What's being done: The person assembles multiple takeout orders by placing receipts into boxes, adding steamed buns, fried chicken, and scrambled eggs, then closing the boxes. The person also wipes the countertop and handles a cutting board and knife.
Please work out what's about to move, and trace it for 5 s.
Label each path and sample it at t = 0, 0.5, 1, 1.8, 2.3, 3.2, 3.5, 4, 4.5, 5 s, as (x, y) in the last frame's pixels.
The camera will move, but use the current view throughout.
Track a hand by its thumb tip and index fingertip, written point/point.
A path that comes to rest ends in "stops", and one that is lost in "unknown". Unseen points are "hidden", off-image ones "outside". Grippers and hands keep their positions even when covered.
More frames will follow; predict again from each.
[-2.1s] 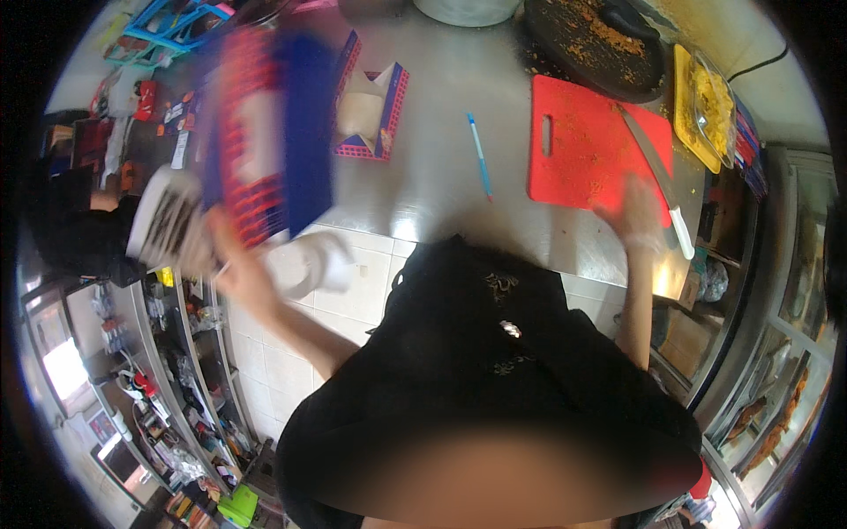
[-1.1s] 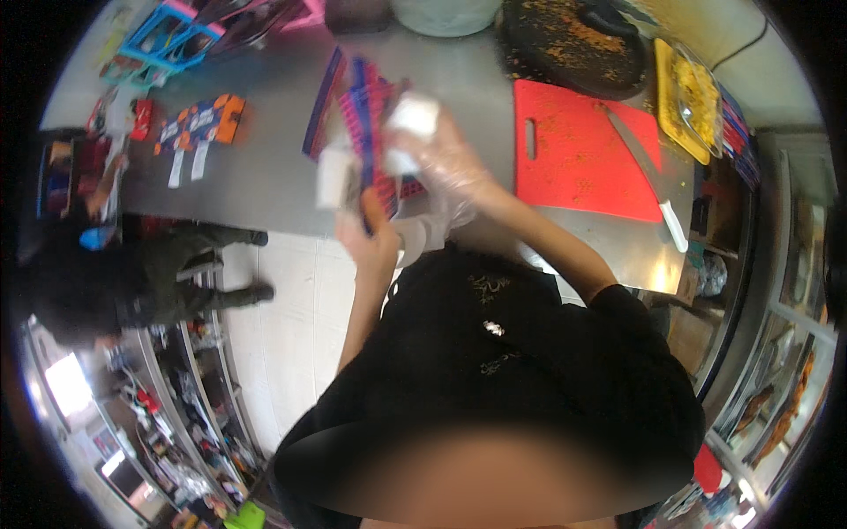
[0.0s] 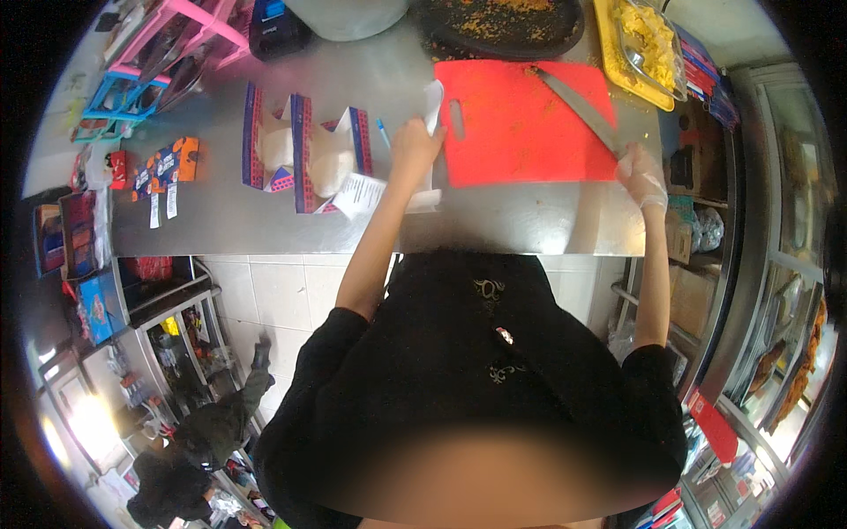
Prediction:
long paper receipt: (431, 112) (424, 99) (400, 154) (329, 196) (420, 100) (408, 121) (411, 117) (417, 122) (397, 139) (354, 178)
red cutting board: (527, 124) (526, 124) (537, 145) (491, 125) (489, 38) (475, 51) (474, 50) (475, 55) (467, 68) (433, 79)
white-handled knife: (598, 127) (612, 133) (680, 186) (671, 117) (598, 65) (542, 50) (513, 88) (512, 83) (530, 22) (543, 16)
left hand: (445, 124)/(424, 125) (439, 127)/(412, 122) (443, 158)/(441, 149) (381, 173)/(390, 163) (459, 71)/(446, 64) (455, 102)/(447, 98) (456, 100)/(449, 94) (466, 104)/(453, 97) (467, 112)/(429, 91) (412, 145)/(392, 126)
right hand: (622, 168)/(629, 145) (629, 180)/(640, 166) (677, 212)/(686, 212) (686, 172)/(694, 167) (655, 133)/(665, 134) (607, 85)/(615, 90) (591, 116)/(594, 118) (584, 99)/(577, 104) (579, 53)/(589, 61) (576, 47)/(586, 57)

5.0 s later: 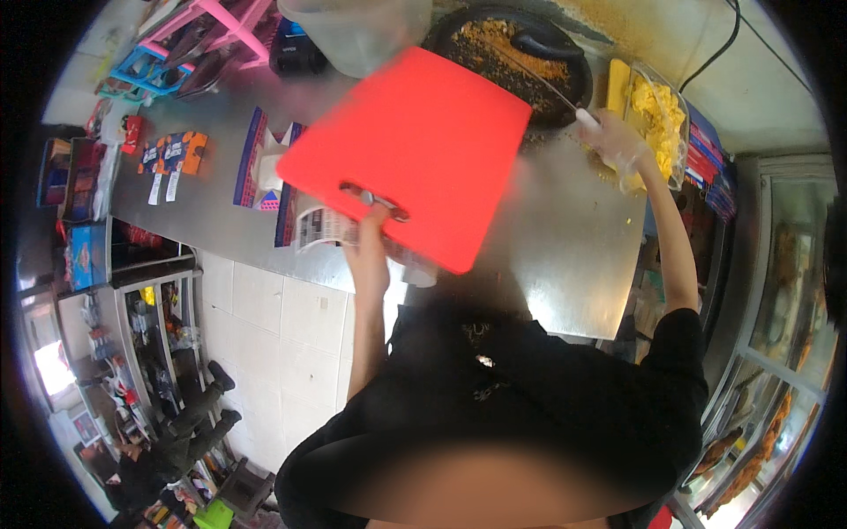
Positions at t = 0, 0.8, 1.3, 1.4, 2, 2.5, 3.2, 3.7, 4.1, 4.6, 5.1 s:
long paper receipt: (326, 229) (305, 238) (304, 244) (307, 246) (314, 243) (322, 249) (328, 254) (372, 202) (386, 147) (364, 143) (385, 144)
red cutting board: (410, 152) (409, 161) (415, 156) (413, 157) (421, 163) (417, 171) (415, 175) (477, 158) (488, 115) (486, 110) (488, 95)
white-handled knife: (549, 87) (587, 99) (578, 114) (586, 127) (623, 218) (510, 155) (478, 163) (535, 171) (535, 111) (547, 97) (547, 97)
left hand: (382, 209)/(370, 185) (349, 207)/(335, 190) (344, 210)/(333, 199) (347, 210)/(338, 201) (365, 211)/(355, 200) (373, 223)/(359, 207) (362, 235)/(370, 236) (388, 180)/(405, 186) (410, 135)/(413, 128) (401, 149)/(397, 138) (413, 138)/(418, 136)
right hand: (575, 123)/(585, 134) (604, 166)/(614, 154) (605, 168)/(610, 158) (614, 188)/(621, 177) (630, 264)/(620, 279) (537, 203)/(543, 190) (526, 219)/(523, 188) (566, 222)/(569, 194) (563, 156)/(566, 137) (550, 63)/(561, 55) (569, 29)/(561, 31)

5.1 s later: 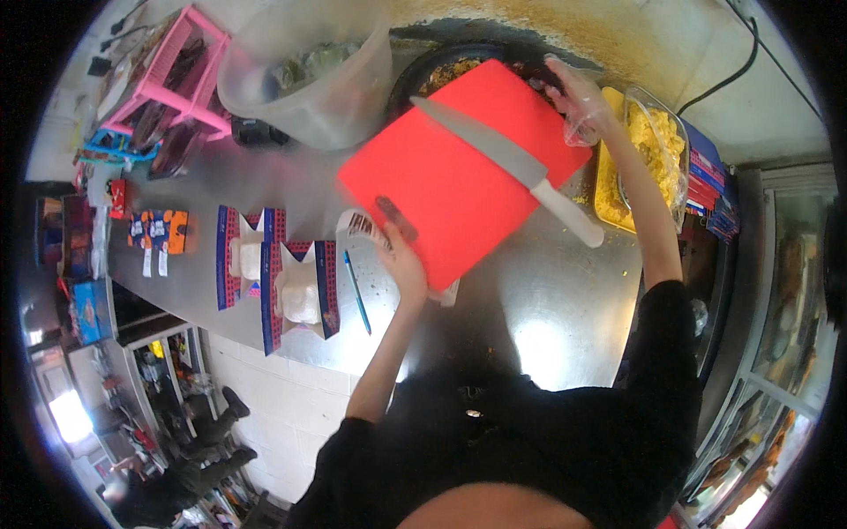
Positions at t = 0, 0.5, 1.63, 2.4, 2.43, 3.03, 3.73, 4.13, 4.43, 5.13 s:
long paper receipt: (360, 227) (327, 220) (246, 393) (352, 364) (354, 363) (359, 363) (364, 364) (373, 373) stops
red cutting board: (463, 169) (463, 133) stops
black stone pestle: (540, 74) (503, 82) (531, 91) stops
yellow tray with pan of scrambled eggs: (644, 159) (644, 159) (644, 159) (644, 159) (644, 159) (644, 159) (644, 159) (639, 167) (650, 179) (650, 179)
left hand: (389, 220)/(395, 212) (364, 241)/(353, 222) (273, 392)/(272, 382) (348, 378)/(339, 381) (352, 376)/(345, 380) (324, 379)/(328, 380) (377, 370)/(377, 365) stops
right hand: (552, 60)/(543, 62) (511, 97)/(535, 92) (343, 237)/(345, 214) (489, 334)/(497, 317) (441, 324)/(447, 306) (641, 326)/(648, 319) (633, 198)/(647, 200) (658, 217)/(650, 224) (589, 224)/(591, 215) (587, 209)/(589, 198)

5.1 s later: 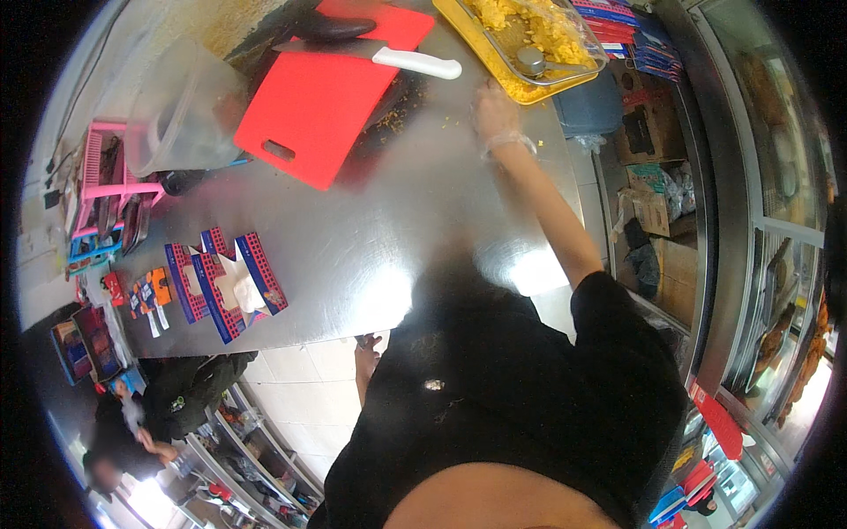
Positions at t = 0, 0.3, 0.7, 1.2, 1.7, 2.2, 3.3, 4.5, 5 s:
long paper receipt: (364, 341) (366, 342) (368, 338) (375, 338) (379, 336) (381, 334) (371, 333) (374, 338) (282, 410)
left hand: (371, 337)/(372, 333) (373, 338)/(374, 332) (375, 336)/(375, 331) (378, 335)/(379, 330) (385, 334)/(385, 330) (387, 333)/(387, 328) (381, 337)/(381, 331) (381, 341)/(380, 336) (243, 415)/(243, 393)
right hand: (480, 100)/(479, 89) (547, 112)/(546, 98) (550, 100)/(545, 83) (483, 121)/(470, 108) (525, 108)/(515, 100) (501, 164)/(486, 147) (576, 73)/(585, 67) (640, 138)/(643, 132) (563, 101)/(564, 89)

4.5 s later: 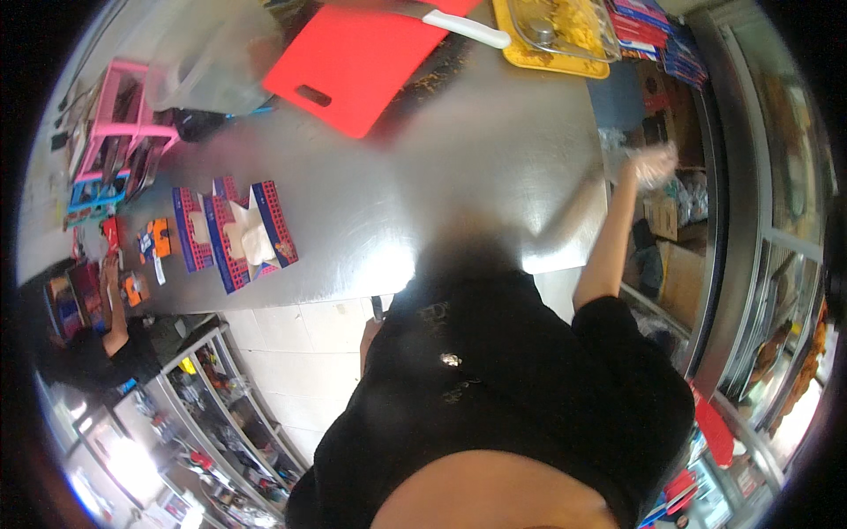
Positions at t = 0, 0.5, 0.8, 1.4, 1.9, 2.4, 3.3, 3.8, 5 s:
long paper receipt: (377, 308) (277, 374) (194, 322) (286, 189) (675, 246) (750, 308) (669, 247) (691, 290) (615, 223)
left hand: (384, 312)/(384, 306) (236, 377)/(237, 354) (154, 343)/(172, 276) (256, 155)/(331, 128) (737, 157)/(757, 202) (806, 283)/(802, 307) (685, 246)/(685, 239) (697, 296)/(697, 297) (600, 154)/(658, 165)
right hand: (662, 137)/(665, 132) (599, 88)/(599, 78) (441, 121)/(425, 110) (363, 251)/(366, 225) (616, 309)/(616, 310) (691, 336)/(690, 333) (772, 419)/(775, 415) (782, 399)/(786, 396) unknown

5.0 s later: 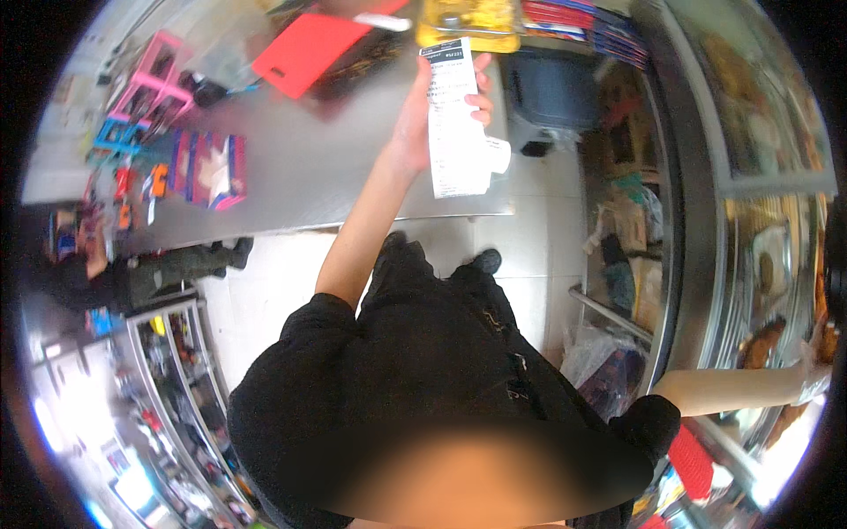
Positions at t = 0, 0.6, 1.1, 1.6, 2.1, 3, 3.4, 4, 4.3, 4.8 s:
blue and pink takeout box: (187, 164) (187, 164) (187, 164) (187, 164) (204, 166) (194, 176) (193, 173) (185, 165) stops
long paper receipt: (457, 119) (214, 202) (253, 227) (201, 206) (228, 224) (230, 234) (229, 234) (198, 234) (201, 228) (343, 93)
fried chicken piece: hidden (211, 162) (238, 163) (241, 146) stops
fried chicken piece: hidden (212, 151) (244, 144) (257, 118) (179, 154) (208, 159) (211, 153) (211, 153) (211, 153) hidden
left hand: (415, 54)/(487, 58) (224, 198)/(214, 193) (229, 181)/(238, 177) (209, 202)/(202, 198) (205, 178)/(216, 181) (202, 183)/(217, 180) (209, 183)/(221, 181) (210, 237)/(212, 227) (211, 233)/(218, 230) (360, 71)/(380, 79)

